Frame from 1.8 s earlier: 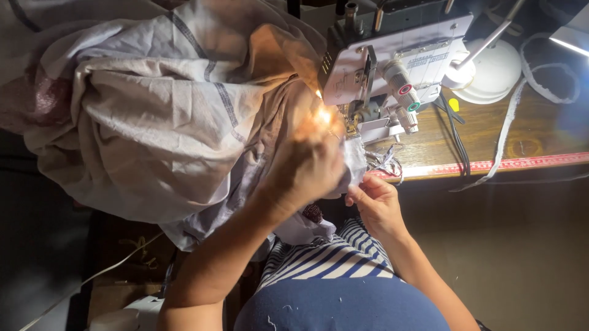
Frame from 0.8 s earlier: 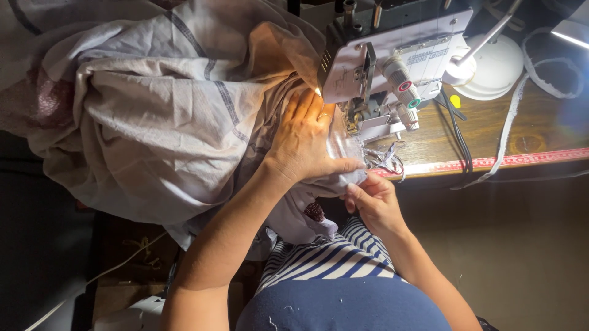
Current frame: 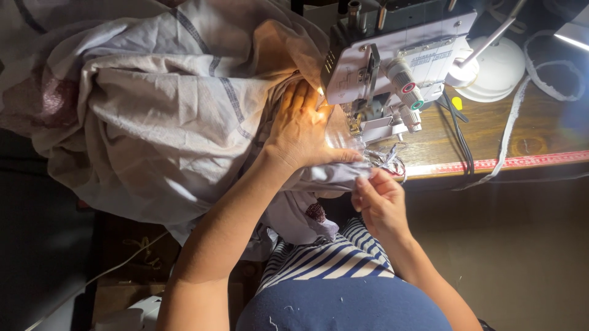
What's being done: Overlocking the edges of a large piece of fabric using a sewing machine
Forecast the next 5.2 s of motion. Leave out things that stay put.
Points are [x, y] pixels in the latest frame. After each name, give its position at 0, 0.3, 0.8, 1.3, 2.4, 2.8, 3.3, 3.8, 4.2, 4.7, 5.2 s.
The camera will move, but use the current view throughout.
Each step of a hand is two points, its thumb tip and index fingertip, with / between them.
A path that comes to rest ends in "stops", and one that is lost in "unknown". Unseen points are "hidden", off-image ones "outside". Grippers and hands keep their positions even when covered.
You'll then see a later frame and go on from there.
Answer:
large pale striped fabric: [191, 118] [193, 115] [195, 114] [201, 121] [198, 126] [191, 131] [193, 124] stops
left hand: [363, 162]/[332, 101] [372, 153]/[334, 98] [371, 147]/[324, 97] [232, 178]/[124, 152] [346, 200]/[328, 158] [361, 181]/[333, 131] [338, 171]/[335, 125] [348, 169]/[337, 121] [352, 170]/[333, 111] [351, 169]/[331, 102] [351, 163]/[330, 93]
right hand: [359, 178]/[360, 179] [368, 170]/[368, 175] [343, 181]/[342, 181] [312, 193]/[306, 194] [360, 227]/[351, 223] [360, 213]/[358, 202] [362, 211]/[364, 210] [369, 213]/[361, 206] [370, 212]/[367, 205] [367, 207]/[368, 204] [365, 203]/[367, 198]

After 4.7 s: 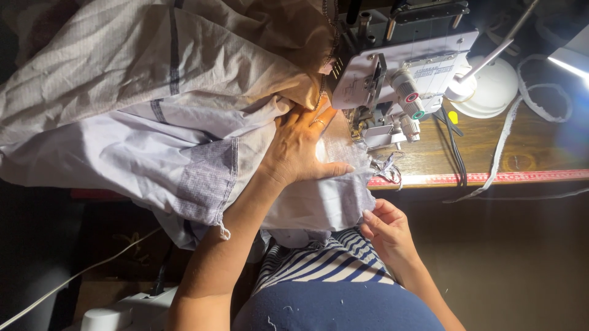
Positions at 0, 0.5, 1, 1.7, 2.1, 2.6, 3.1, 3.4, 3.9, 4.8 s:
left hand: [351, 172]/[334, 106] [351, 166]/[334, 97] [351, 159]/[331, 92] [362, 169]/[337, 116] [362, 173]/[339, 105] [367, 170]/[338, 106] [369, 164]/[332, 110] [357, 154]/[323, 114] [365, 173]/[338, 115] [356, 170]/[332, 106]
right hand: [364, 211]/[365, 208] [362, 206]/[364, 202] [365, 200]/[362, 195] [370, 188]/[366, 185] [370, 186]/[367, 183] [356, 195]/[351, 187] [366, 187]/[363, 184] [352, 192]/[357, 188] [357, 186]/[352, 182] [363, 182]/[361, 185]

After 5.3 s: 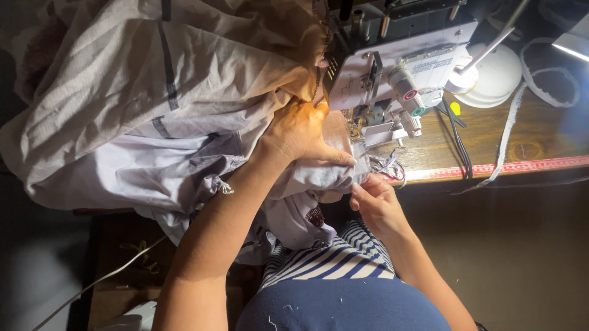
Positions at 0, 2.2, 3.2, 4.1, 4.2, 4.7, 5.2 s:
large pale striped fabric: [193, 116] [209, 132] [214, 99] [210, 115] [215, 113] [205, 118] [204, 124]
right hand: [350, 184]/[350, 181] [354, 183]/[351, 172] [349, 233]/[335, 230] [359, 224]/[357, 238] [361, 227]/[360, 236] [362, 206]/[362, 198] [363, 218]/[366, 214]

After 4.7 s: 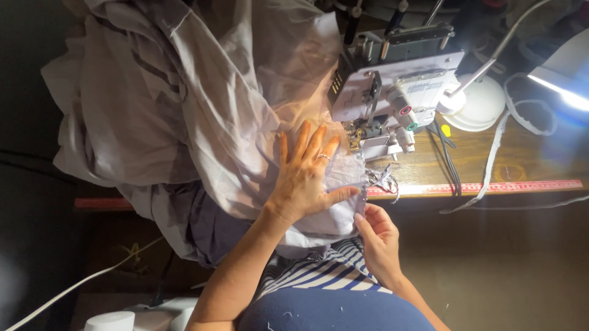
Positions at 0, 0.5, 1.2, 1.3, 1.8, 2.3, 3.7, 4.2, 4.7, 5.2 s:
left hand: [357, 191]/[337, 137] [351, 184]/[334, 134] [353, 181]/[331, 122] [354, 180]/[331, 123] [362, 188]/[340, 130] [360, 185]/[337, 124] [357, 186]/[337, 121] [353, 182]/[335, 112] [363, 189]/[345, 135] [360, 182]/[340, 125]
right hand: [357, 217]/[357, 209] [357, 229]/[360, 224] [367, 215]/[366, 215] [368, 214]/[367, 214] [370, 205]/[365, 206] [366, 204]/[363, 205] [357, 204]/[356, 205] [353, 197]/[354, 203] [355, 197]/[354, 198] [355, 190]/[354, 191]

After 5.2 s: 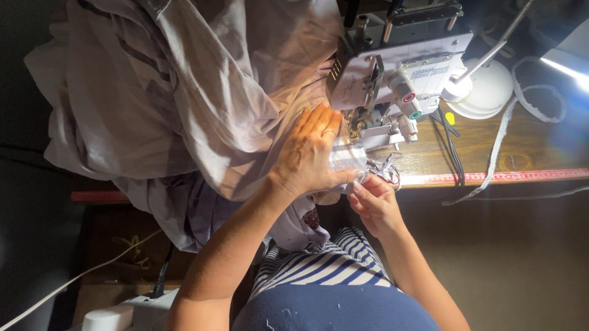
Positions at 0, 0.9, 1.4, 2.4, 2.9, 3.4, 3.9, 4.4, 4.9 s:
left hand: [359, 174]/[339, 115] [359, 175]/[337, 113] [358, 176]/[335, 112] [358, 175]/[336, 103] [352, 170]/[334, 107] [355, 170]/[335, 102] [347, 166]/[329, 107] [345, 163]/[330, 106] [361, 177]/[335, 106]
right hand: [354, 182]/[353, 183] [349, 189]/[349, 194] [366, 185]/[363, 202] [348, 188]/[345, 190] [362, 184]/[355, 188] [379, 174]/[371, 178] [361, 181]/[357, 183] [354, 201]/[347, 191] [355, 192]/[361, 191]

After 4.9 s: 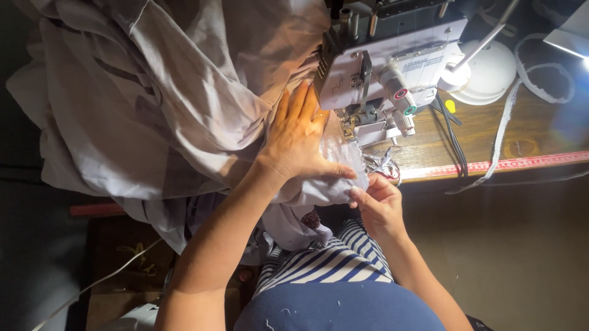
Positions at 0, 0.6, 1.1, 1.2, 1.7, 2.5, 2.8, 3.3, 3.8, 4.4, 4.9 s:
large pale striped fabric: [186, 118] [186, 116] [187, 116] [187, 115] [185, 117] [187, 113] [188, 110] [187, 105] [202, 119] [212, 123] [194, 126]
left hand: [357, 177]/[326, 103] [352, 168]/[326, 95] [346, 167]/[313, 75] [342, 166]/[313, 74] [339, 155]/[310, 77] [330, 141]/[308, 54] [328, 137]/[313, 55] [329, 125]/[305, 69] [214, 134]/[104, 96] outside [328, 165]/[310, 112]
right hand: [353, 191]/[359, 189] [351, 190]/[352, 188] [346, 189]/[345, 191] [349, 185]/[346, 184] [358, 174]/[361, 184] [357, 183]/[349, 185] [354, 183]/[353, 178] [348, 181]/[350, 175] [326, 196]/[324, 189] [348, 239]/[341, 230] [357, 232]/[346, 220]

